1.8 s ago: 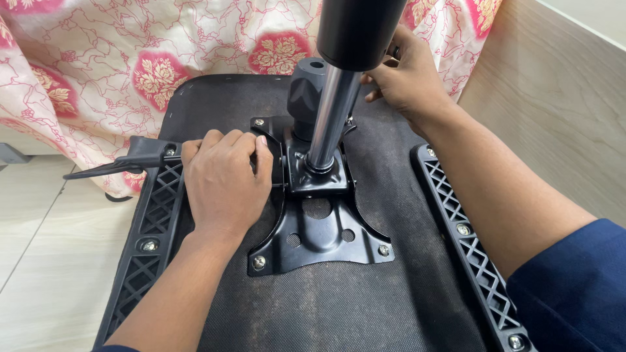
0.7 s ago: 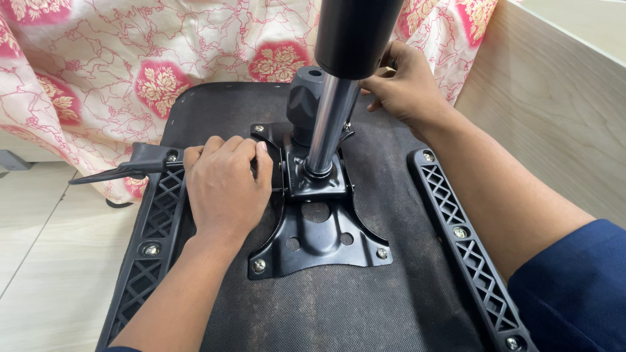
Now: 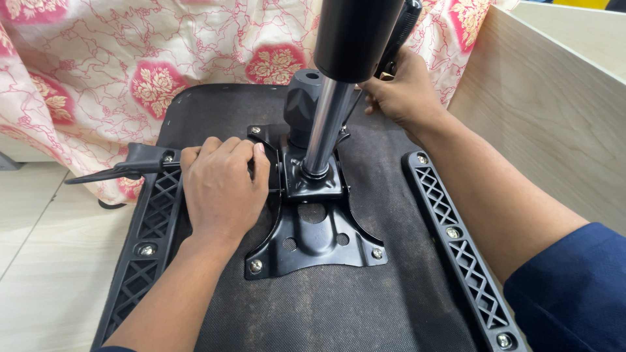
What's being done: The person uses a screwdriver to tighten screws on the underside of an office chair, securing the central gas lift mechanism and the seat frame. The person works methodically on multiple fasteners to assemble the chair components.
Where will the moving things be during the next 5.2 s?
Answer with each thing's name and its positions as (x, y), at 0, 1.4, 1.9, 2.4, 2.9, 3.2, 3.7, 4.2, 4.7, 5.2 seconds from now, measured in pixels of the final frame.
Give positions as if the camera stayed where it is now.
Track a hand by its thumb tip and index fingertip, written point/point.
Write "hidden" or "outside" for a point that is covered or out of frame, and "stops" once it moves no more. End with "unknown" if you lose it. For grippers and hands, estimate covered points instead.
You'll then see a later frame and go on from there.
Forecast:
right hand: (355, 77)/(363, 66) (348, 64)/(350, 68) (356, 63)/(354, 61) (356, 68)/(360, 67) (355, 70)/(364, 64) (355, 66)/(358, 59) (356, 63)/(356, 66) (350, 68)/(352, 72) (357, 63)/(360, 65) (353, 74)/(352, 73)

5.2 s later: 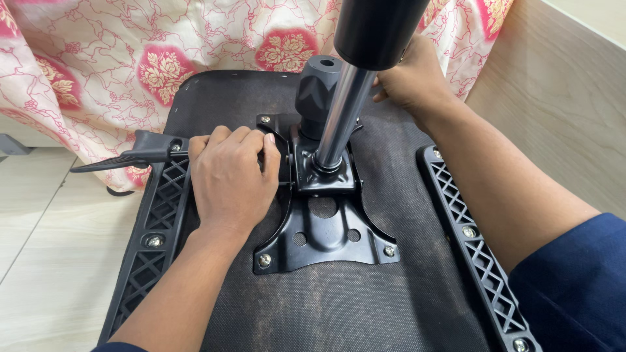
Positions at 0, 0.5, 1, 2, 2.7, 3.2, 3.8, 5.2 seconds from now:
right hand: (366, 60)/(365, 59) (372, 65)/(366, 55) (363, 63)/(360, 57) (370, 51)/(371, 58) (370, 50)/(372, 54) (370, 54)/(370, 49) (372, 56)/(372, 48) (363, 55)/(363, 58)

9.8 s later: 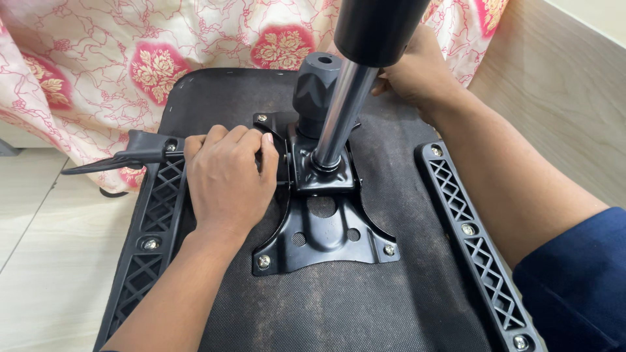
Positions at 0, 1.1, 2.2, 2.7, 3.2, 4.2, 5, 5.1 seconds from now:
right hand: (365, 47)/(365, 57) (364, 56)/(373, 52) (382, 50)/(376, 55) (369, 59)/(363, 56) (365, 55)/(360, 55) (370, 52)/(371, 54) (369, 55)/(374, 44) (372, 57)/(378, 42)

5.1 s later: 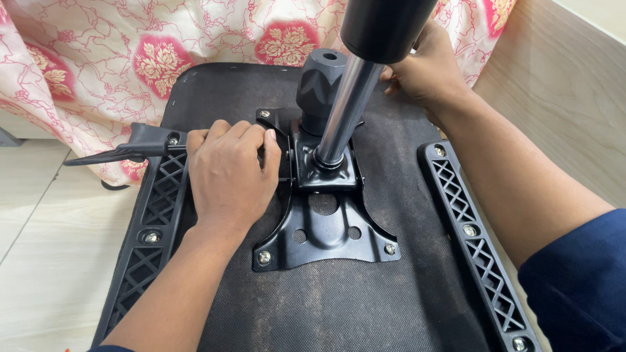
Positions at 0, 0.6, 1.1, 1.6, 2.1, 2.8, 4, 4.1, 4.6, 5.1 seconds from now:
black-handled screwdriver: (413, 49) (412, 48) (411, 47) (408, 48) (408, 49) (408, 47) hidden hidden (409, 55) (406, 60)
right hand: (377, 51)/(382, 36) (377, 48)/(378, 50) (375, 48)/(380, 47) (370, 56)/(375, 45) (371, 53)/(375, 43) (373, 52)/(375, 41) (371, 61)/(364, 56) (366, 61)/(363, 59) (371, 60)/(371, 66) (376, 60)/(372, 65)

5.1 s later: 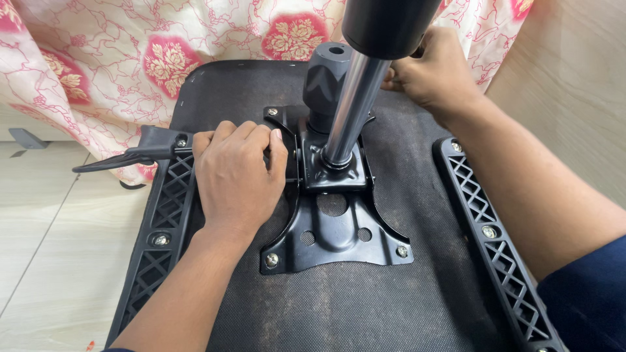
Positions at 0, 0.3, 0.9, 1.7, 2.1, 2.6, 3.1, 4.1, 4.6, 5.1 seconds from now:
black-handled screwdriver: (418, 51) (418, 45) (414, 51) (409, 48) (411, 49) (407, 53) (399, 55) (402, 53) (432, 72) (403, 152)
left hand: (280, 133)/(270, 151) (278, 133)/(270, 151) (278, 135)/(268, 153) (279, 136)/(266, 150) (278, 134)/(267, 151) (279, 136)/(268, 153) (278, 136)/(267, 155) (278, 136)/(266, 152) (269, 143)/(269, 135) (364, 164)/(317, 59)
right hand: (385, 51)/(381, 57) (389, 47)/(384, 56) (382, 50)/(380, 60) (375, 50)/(373, 55) (382, 53)/(375, 56) (377, 45)/(375, 48) (366, 51)/(361, 59) (375, 46)/(374, 54) (394, 76)/(386, 78) (372, 137)/(365, 131)

